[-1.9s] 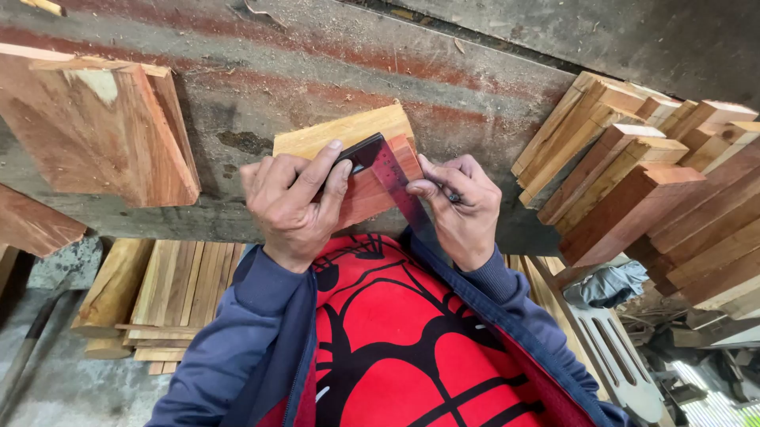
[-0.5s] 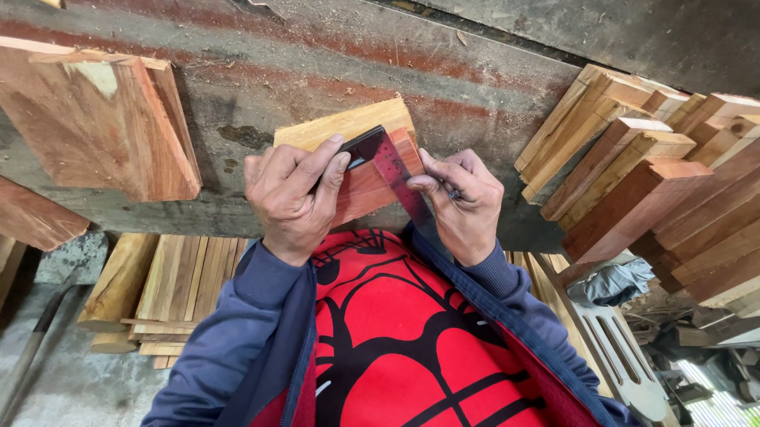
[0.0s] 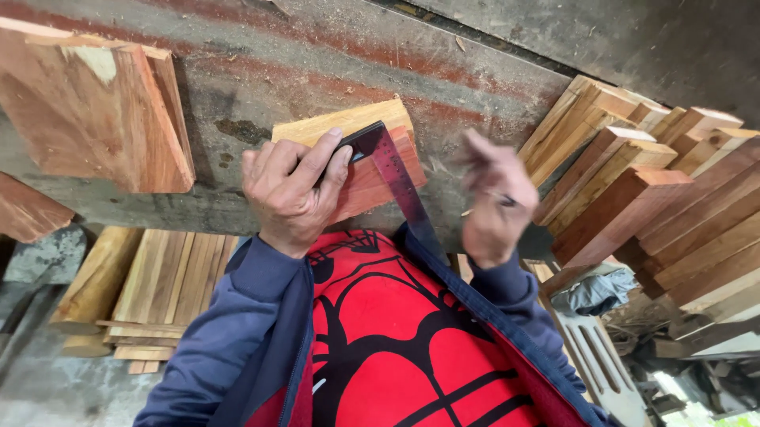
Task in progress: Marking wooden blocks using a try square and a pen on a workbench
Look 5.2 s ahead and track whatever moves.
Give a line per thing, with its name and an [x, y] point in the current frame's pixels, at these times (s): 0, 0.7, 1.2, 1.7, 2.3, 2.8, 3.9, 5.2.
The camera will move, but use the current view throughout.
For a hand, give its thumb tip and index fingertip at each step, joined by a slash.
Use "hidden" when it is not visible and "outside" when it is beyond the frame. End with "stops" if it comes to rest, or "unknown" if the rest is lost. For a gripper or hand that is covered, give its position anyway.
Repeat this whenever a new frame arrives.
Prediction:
metal try square with black handle: [394, 170] [400, 182] [403, 185] [407, 190] outside [710, 389] [343, 149] [354, 173]
pen with black ends: [503, 199] [451, 225] [459, 241] [444, 211] outside outside [415, 184] [426, 204]
reddish wooden block: [362, 180] [368, 194] [374, 201] [377, 206] outside [375, 227] [364, 190] [345, 173]
left hand: [345, 148]/[340, 133] [349, 151]/[343, 137] [352, 154]/[346, 139] [355, 156]/[346, 141] outside [367, 216]/[454, 264] [408, 242]/[367, 210] [394, 206]/[377, 189]
right hand: [483, 162]/[457, 160] [435, 218]/[437, 212] [443, 232]/[441, 229] [431, 189]/[431, 175] outside [694, 400]/[705, 392] [387, 185]/[388, 177] [401, 202]/[396, 196]

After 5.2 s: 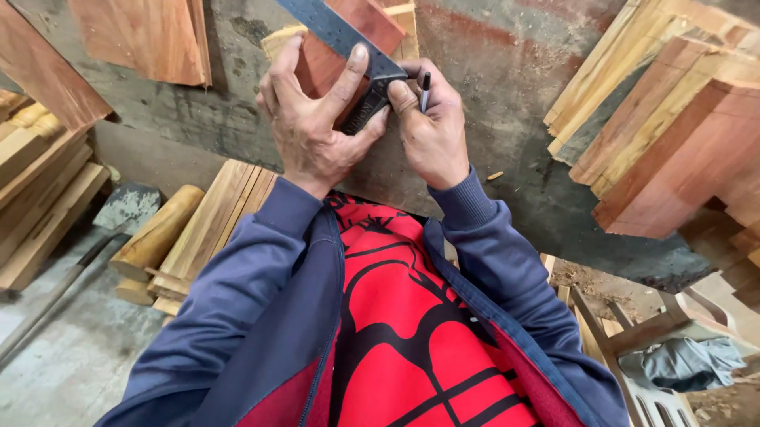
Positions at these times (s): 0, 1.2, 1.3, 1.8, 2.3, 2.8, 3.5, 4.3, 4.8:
metal try square with black handle: [338, 33] [362, 48] [361, 48] [361, 47] [360, 47] [324, 22] [325, 20] [334, 27] [390, 42]
pen with black ends: [424, 94] [430, 91] [429, 90] [431, 90] [429, 90] [484, 59] [414, 52] [430, 84] [449, 103]
reddish wooden block: [338, 53] [334, 61] [334, 60] [335, 60] [335, 61] [332, 44] [337, 43] [342, 40] [350, 66]
left hand: [390, 100]/[361, 51] [393, 98]/[362, 49] [392, 98]/[362, 48] [390, 101]/[362, 49] [388, 99]/[362, 48] [382, 100]/[354, 45] [377, 98]/[360, 47] [382, 97]/[362, 50] [367, 132]/[310, 27]
right hand: [393, 84]/[389, 78] [397, 79]/[391, 73] [396, 81]/[390, 72] [394, 83]/[390, 71] [394, 81]/[390, 72] [509, 11]/[456, 35] [379, 36]/[379, 40] [411, 74]/[411, 74] [414, 102]/[419, 100]

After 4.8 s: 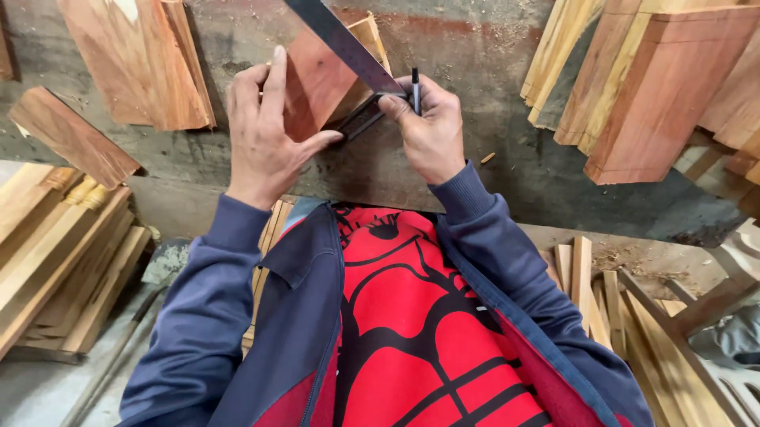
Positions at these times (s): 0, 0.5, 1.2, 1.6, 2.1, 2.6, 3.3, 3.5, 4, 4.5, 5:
metal try square with black handle: [350, 50] [343, 70] [362, 80] [364, 84] [365, 83] [332, 50] [334, 51] [379, 38] [482, 74] [523, 139] [421, 201]
pen with black ends: [416, 93] [406, 120] [402, 113] [403, 113] [403, 114] [383, 57] [403, 122] hidden hidden hidden hidden
reddish wooden block: [318, 77] [340, 80] [330, 85] [330, 87] [329, 86] [308, 90] [309, 84] [306, 87] [321, 137] [343, 182] [343, 175]
left hand: [345, 132]/[275, 50] [380, 159]/[316, 55] [368, 128]/[358, 86] [367, 129]/[356, 83] [368, 128]/[359, 86] [356, 128]/[350, 94] [352, 127]/[350, 91] [350, 146]/[254, 37] [318, 159]/[292, 131] [342, 206]/[343, 187] [331, 207]/[340, 211]
right hand: [384, 99]/[387, 96] [372, 121]/[377, 116] [372, 112]/[373, 107] [374, 111]/[373, 109] [373, 112]/[375, 112] [364, 66]/[375, 39] [377, 111]/[382, 118] [404, 107]/[404, 108] [493, 154]/[488, 152] [572, 195]/[566, 193] [483, 191]/[485, 201]

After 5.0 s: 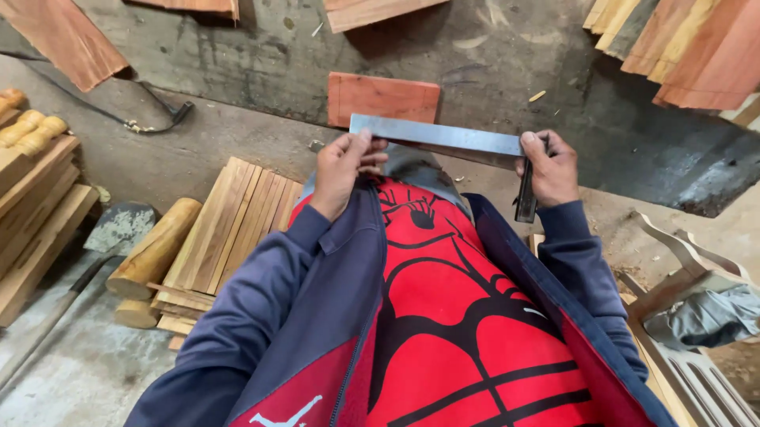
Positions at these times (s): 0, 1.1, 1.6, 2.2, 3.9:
metal try square with black handle: [463, 138] [445, 132] [446, 129] [530, 94] [555, 103]
reddish wooden block: [384, 102] [384, 102] [384, 102] [394, 100] outside
left hand: [367, 136]/[373, 143] [349, 121]/[356, 132] [350, 119]/[354, 133] [379, 143]/[369, 89] unknown
right hand: [526, 133]/[524, 146] [512, 127]/[512, 137] [503, 123]/[502, 135] [581, 128]/[577, 136] [600, 131]/[576, 147]

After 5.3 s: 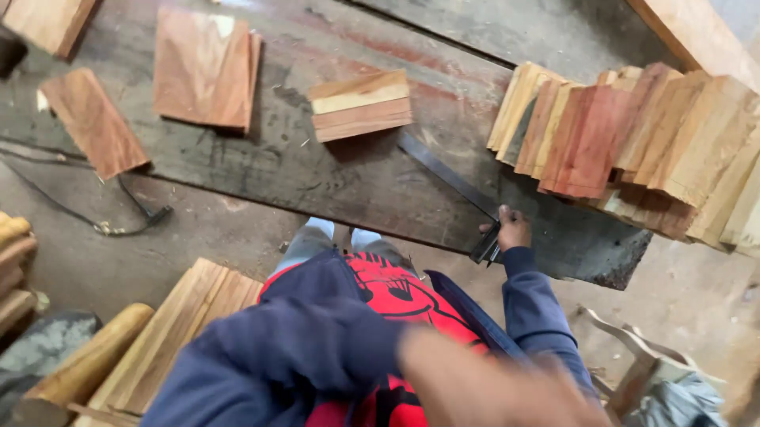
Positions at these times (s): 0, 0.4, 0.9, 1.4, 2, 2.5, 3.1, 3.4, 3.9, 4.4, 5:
metal try square with black handle: [461, 187] [463, 211] [475, 217] [560, 245] [576, 323] [410, 194] [399, 168] stops
pinkish-brown wooden block: [363, 125] [363, 128] [332, 141] [304, 151] [379, 190] [388, 169] [380, 172] stops
stack of yellow and tan wooden blocks: [360, 97] [356, 99] [313, 118] [287, 127] [279, 134] stops
left hand: [544, 405]/[598, 404] [358, 145]/[345, 85] [331, 161]/[318, 121] [300, 174]/[267, 116] [364, 195]/[364, 175] [404, 200]/[404, 183] [368, 164]/[366, 161] [370, 162]/[370, 158] stops
right hand: [503, 207]/[502, 220] [499, 241]/[498, 235] [513, 256]/[509, 251] [624, 298]/[613, 274] [622, 327]/[609, 302] [429, 190]/[425, 194] [413, 173]/[416, 163] stops

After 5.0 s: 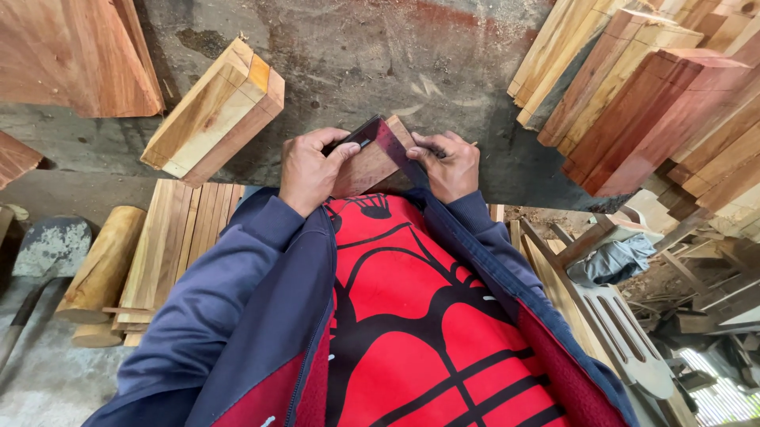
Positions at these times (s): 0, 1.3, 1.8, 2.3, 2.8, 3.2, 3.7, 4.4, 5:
metal try square with black handle: [398, 149] [396, 154] [399, 153] [408, 164] [552, 319] [689, 269] [392, 114] [365, 96] [378, 104]
pen with black ends: hidden [427, 152] [443, 186] [523, 213] hidden hidden hidden hidden [424, 145]
pinkish-brown wooden block: [368, 163] [369, 170] [376, 163] [382, 176] [484, 298] [389, 204] [398, 143] [394, 126] [384, 125]
left hand: [354, 145]/[353, 138] [355, 149]/[349, 147] [356, 148]/[348, 146] [342, 164]/[336, 159] [460, 305]/[467, 292] [367, 183]/[414, 188] [400, 151]/[371, 113] [391, 150]/[396, 126] [387, 147]/[393, 124]
right hand: [407, 149]/[413, 140] [418, 156]/[421, 147] [437, 188]/[437, 184] [553, 182]/[530, 208] [588, 352]/[565, 318] [630, 318]/[672, 314] [424, 162]/[436, 148] [403, 140]/[398, 134] [407, 140]/[401, 134]

